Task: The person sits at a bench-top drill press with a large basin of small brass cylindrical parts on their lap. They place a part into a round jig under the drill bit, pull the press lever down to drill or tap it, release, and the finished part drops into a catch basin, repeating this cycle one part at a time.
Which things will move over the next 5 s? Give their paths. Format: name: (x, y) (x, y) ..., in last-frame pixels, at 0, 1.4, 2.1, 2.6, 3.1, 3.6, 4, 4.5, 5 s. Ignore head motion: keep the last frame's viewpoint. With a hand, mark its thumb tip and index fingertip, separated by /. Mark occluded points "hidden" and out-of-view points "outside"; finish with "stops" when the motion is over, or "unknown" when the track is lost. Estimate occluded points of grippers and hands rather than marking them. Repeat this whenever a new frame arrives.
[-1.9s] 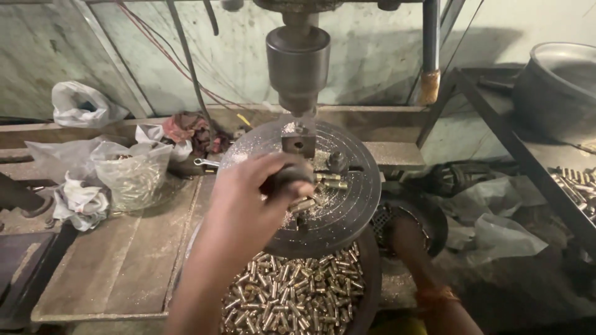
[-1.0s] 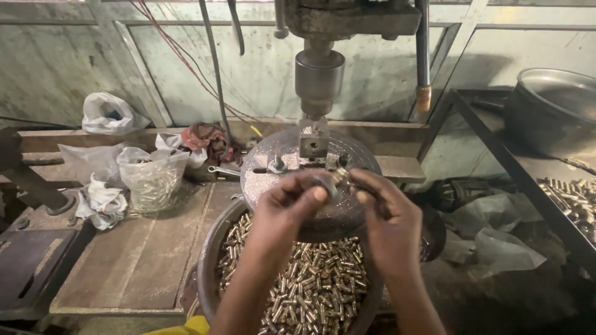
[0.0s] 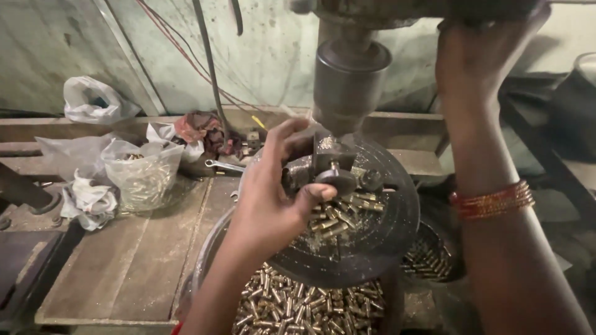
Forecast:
round steel jig: (335, 181) (310, 195) (329, 207) (321, 175) (320, 163) (331, 174) (312, 173) (300, 192) (345, 213)
drill press lever with tan tip: (533, 56) (533, 56) (533, 56) (533, 56) (456, 48) (467, 54) (475, 58) stops
small brass cylinder: hidden (405, 195) (353, 203) hidden hidden hidden hidden hidden hidden
left hand: (331, 181)/(305, 118) (321, 200)/(326, 181) (327, 204)/(345, 194) (313, 178)/(313, 156) (323, 172)/(300, 113) (330, 182)/(299, 122) (323, 177)/(321, 156) (310, 198)/(313, 177) (342, 211)/(362, 200)
right hand: (459, 25)/outside (420, 195)/(419, 190) (373, 198)/(373, 191) (371, 200)/(365, 183) (425, 51)/(488, 13) (436, 20)/(439, 16) (390, 222)/(390, 216) (408, 209)/(411, 202) (386, 206)/(384, 196)

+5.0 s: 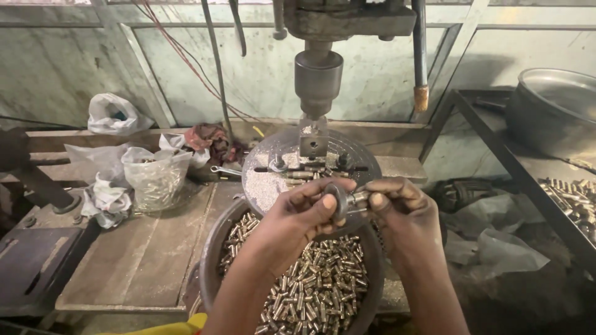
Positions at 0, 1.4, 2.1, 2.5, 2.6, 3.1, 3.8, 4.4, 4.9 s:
round steel jig: (335, 201) (317, 168) (306, 170) (301, 181) (296, 183) (325, 197) (305, 169) (311, 164) (310, 161)
left hand: (332, 198)/(349, 190) (316, 174)/(295, 121) (315, 172)/(315, 153) (312, 189)/(311, 174) (305, 191)/(306, 177) (325, 198)/(338, 185) (302, 171)/(304, 152) (320, 170)/(291, 115) (316, 168)/(287, 126)
right hand: (372, 196)/(370, 188) (420, 42)/(432, 31) (375, 217)/(377, 215) (384, 219)/(382, 212) (396, 206)/(393, 197) (365, 188)/(360, 185) (346, 194)/(342, 176) (404, 46)/(424, 16) (394, 50)/(402, 34)

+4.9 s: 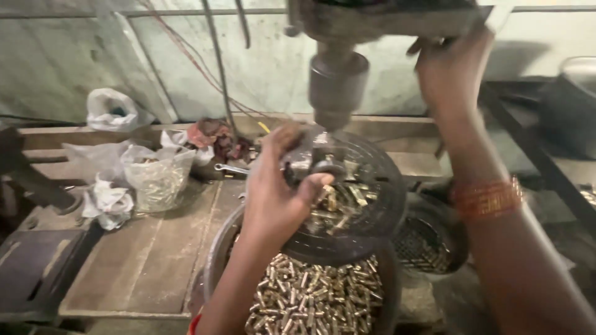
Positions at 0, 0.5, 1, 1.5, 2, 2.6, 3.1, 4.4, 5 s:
round steel jig: (327, 170) (321, 187) (300, 199) (334, 220) (316, 184) (317, 175) (323, 183) (287, 203) (343, 232)
drill press lever with tan tip: (466, 59) (466, 59) (466, 59) (466, 59) (466, 59) (455, 39) hidden (449, 62) (449, 62)
left hand: (335, 179)/(298, 129) (333, 194)/(330, 172) (316, 208)/(314, 187) (332, 220)/(348, 206) (309, 189)/(310, 172) (326, 183)/(296, 119) (319, 189)/(289, 130) (295, 207)/(299, 189) (341, 232)/(351, 216)
right hand: (426, 30)/(437, 10) (391, 222)/(392, 219) (415, 211)/(414, 202) (375, 206)/(365, 201) (359, 203)/(356, 184) (415, 56)/outside (416, 28)/(418, 27) (415, 218)/(416, 208) (374, 220)/(369, 205)

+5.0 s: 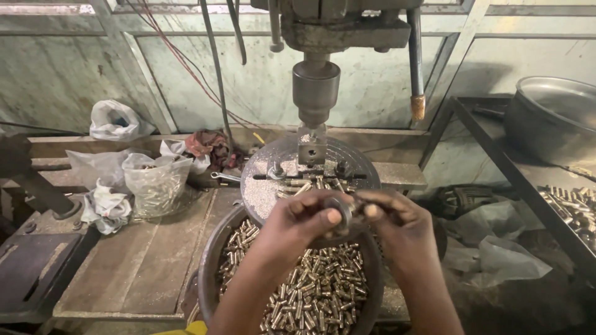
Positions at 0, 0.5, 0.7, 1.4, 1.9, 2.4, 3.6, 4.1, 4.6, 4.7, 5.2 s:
round steel jig: (337, 214) (315, 170) (315, 166) (317, 171) (312, 171) (311, 186) (310, 188) (308, 168) (305, 168) (308, 169) (311, 170)
drill press lever with tan tip: (416, 63) (416, 63) (416, 63) (416, 63) (416, 63) (416, 63) (416, 63) (416, 63) (400, 51) (416, 29) (401, 58)
left hand: (336, 213)/(344, 201) (301, 173)/(306, 150) (311, 171)/(296, 126) (319, 175)/(294, 130) (323, 179)/(320, 159) (323, 191)/(320, 173) (314, 196)/(319, 177) (297, 171)/(306, 156) (307, 173)/(285, 123) (307, 176)/(287, 124) (306, 174)/(285, 139)
right hand: (365, 207)/(361, 195) (358, 200)/(354, 187) (387, 166)/(393, 154) (397, 40)/(418, 21) (398, 218)/(402, 216) (400, 233)/(402, 233) (352, 201)/(349, 183) (347, 207)/(343, 195) (382, 72)/(420, 26) (390, 48)/(414, 12) (389, 63)/(396, 44)

